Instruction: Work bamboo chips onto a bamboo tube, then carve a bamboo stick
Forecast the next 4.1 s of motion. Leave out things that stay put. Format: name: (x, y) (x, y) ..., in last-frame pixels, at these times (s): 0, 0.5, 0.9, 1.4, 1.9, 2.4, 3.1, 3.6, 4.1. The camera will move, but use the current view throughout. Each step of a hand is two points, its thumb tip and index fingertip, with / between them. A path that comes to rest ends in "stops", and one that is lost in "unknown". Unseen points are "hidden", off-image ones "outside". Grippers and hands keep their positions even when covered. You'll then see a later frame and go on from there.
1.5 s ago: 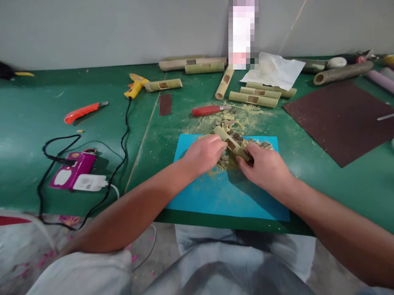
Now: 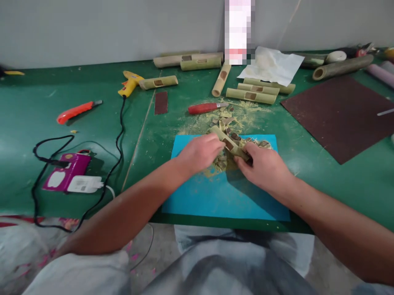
right hand: (238, 158)/(244, 159) (238, 158)/(243, 159) (238, 159)/(243, 159) (238, 160)/(243, 161) (238, 159)/(244, 160) (239, 158)/(244, 160) (240, 154)/(241, 150) stops

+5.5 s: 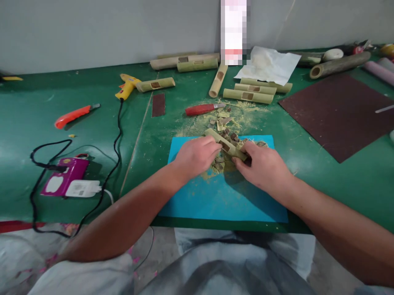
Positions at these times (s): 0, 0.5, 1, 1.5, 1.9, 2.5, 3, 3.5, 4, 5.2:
bamboo tube with a rectangular slot: (225, 145) (225, 145) (225, 145) (224, 146) (224, 145) (224, 142) (226, 139) (223, 136) (221, 133) (222, 136)
left hand: (221, 152)/(223, 151) (223, 154)/(225, 152) (223, 154)/(225, 153) (222, 153)/(224, 154) (219, 151)/(220, 151) (221, 152)/(224, 151) (225, 155)/(227, 153) (215, 143)/(217, 143) (216, 145)/(218, 145) (215, 148)/(204, 147)
right hand: (237, 159)/(242, 159) (236, 159)/(244, 159) (237, 159)/(245, 159) (236, 158)/(243, 159) (236, 160)/(243, 160) (238, 157)/(241, 156) (238, 154)/(242, 152) (236, 153)/(239, 149) (233, 158)/(237, 154) (233, 157)/(231, 148)

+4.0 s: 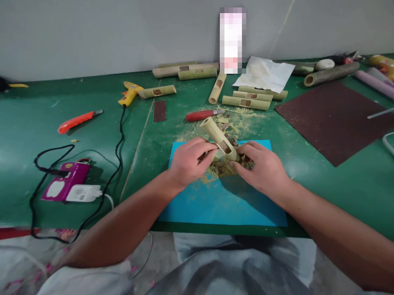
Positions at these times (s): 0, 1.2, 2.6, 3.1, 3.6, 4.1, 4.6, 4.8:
left hand: (215, 149)/(217, 150) (214, 153)/(204, 152) (214, 154)/(204, 151) (211, 150)/(199, 148) (213, 153)/(202, 149) (215, 154)/(202, 153) (216, 155)/(201, 156) (216, 156)/(211, 146)

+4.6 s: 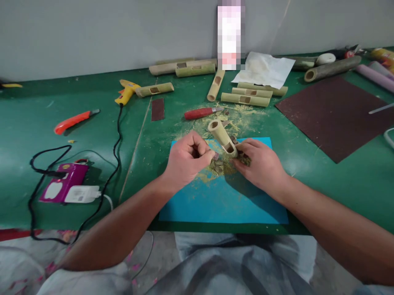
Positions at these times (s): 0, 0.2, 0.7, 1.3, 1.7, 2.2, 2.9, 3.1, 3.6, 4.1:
left hand: (215, 154)/(200, 155) (215, 154)/(210, 144) (215, 156)/(207, 148) (215, 156)/(204, 152) (214, 155)/(202, 152) (214, 155)/(201, 155) (215, 158)/(212, 144) (215, 156)/(210, 141) (215, 157)/(208, 142) (215, 156)/(206, 146)

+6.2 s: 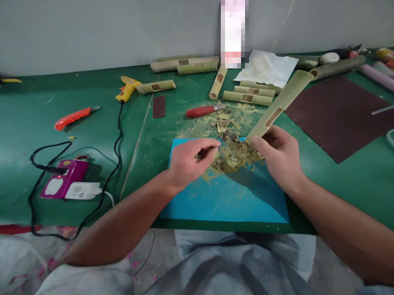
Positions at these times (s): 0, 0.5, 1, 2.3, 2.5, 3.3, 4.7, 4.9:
bamboo tube with a rectangular slot: (279, 107) (243, 121) (226, 135) (230, 145) stops
left hand: (215, 148)/(220, 146) (214, 147)/(220, 144) (213, 144)/(218, 143) (216, 141)/(218, 142) (216, 138)/(218, 140) (218, 142)/(220, 141) (221, 147)/(222, 144) (223, 148)/(223, 145)
right hand: (251, 138)/(253, 140) (244, 148)/(246, 144) (238, 158)/(245, 159) (240, 153)/(252, 165) (240, 154)/(252, 165) (237, 153)/(243, 155) (236, 156)/(232, 144) (236, 158)/(231, 143)

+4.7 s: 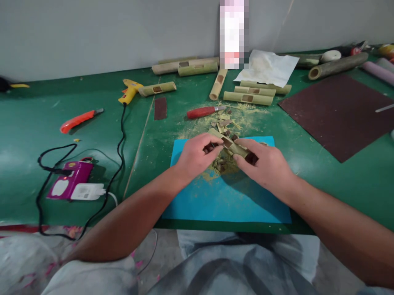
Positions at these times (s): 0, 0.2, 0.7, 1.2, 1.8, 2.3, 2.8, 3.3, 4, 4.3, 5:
left hand: (222, 147)/(223, 144) (223, 148)/(223, 146) (223, 147)/(224, 146) (221, 147)/(223, 148) (220, 148)/(223, 151) stops

